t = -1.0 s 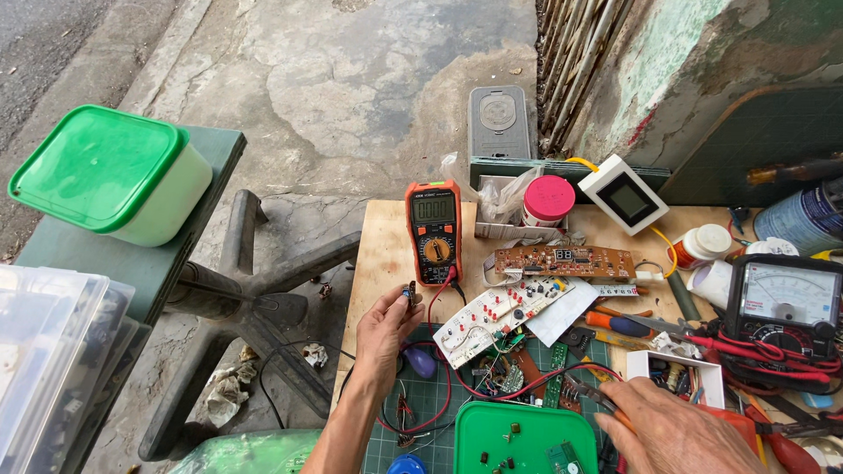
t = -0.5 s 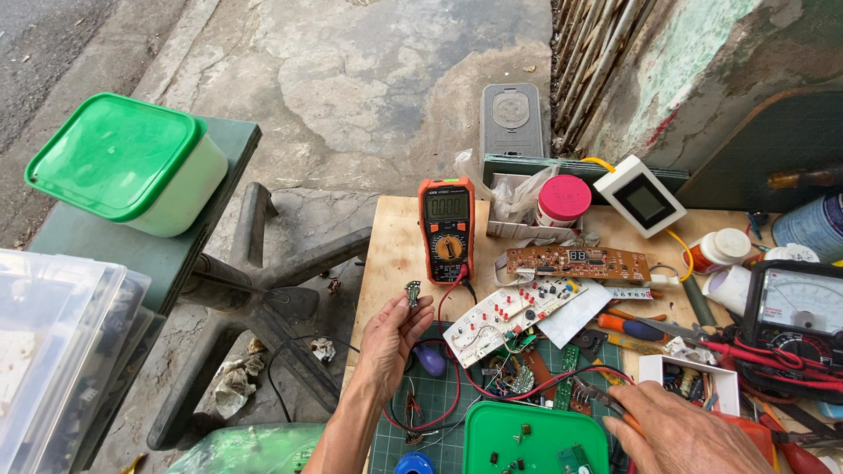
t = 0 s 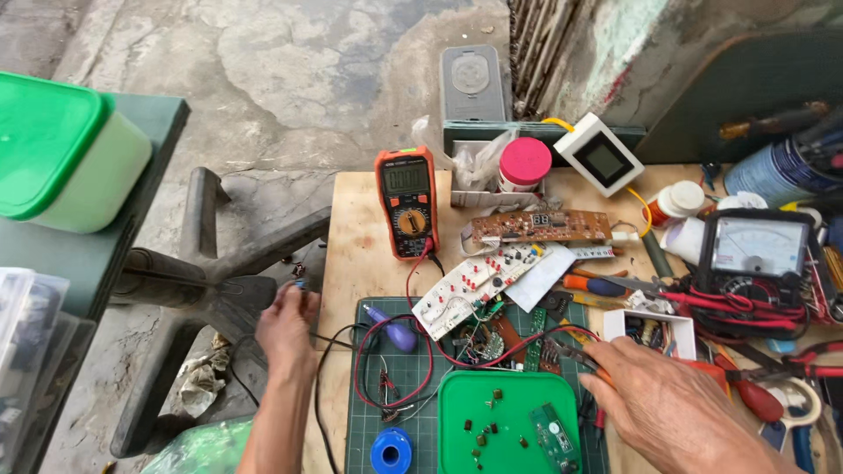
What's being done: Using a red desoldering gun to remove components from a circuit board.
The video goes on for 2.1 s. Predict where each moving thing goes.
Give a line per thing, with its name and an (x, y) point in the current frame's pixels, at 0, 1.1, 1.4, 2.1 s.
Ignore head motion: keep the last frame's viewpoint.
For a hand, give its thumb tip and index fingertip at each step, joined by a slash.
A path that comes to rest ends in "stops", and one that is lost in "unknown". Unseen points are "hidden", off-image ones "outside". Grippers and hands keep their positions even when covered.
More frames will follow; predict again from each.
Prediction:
orange-handled cutting pliers: (586, 361) (615, 371) (612, 373) (616, 380)
long white circuit board with red LEDs: (474, 286) (489, 260) stops
left hand: (295, 288)/(293, 284) (437, 306)/(444, 270) (483, 308)/(495, 299) (496, 313)/(486, 308)
right hand: (588, 383)/(584, 353) (616, 392)/(622, 380) (615, 397)/(618, 376) (618, 398)/(635, 395)

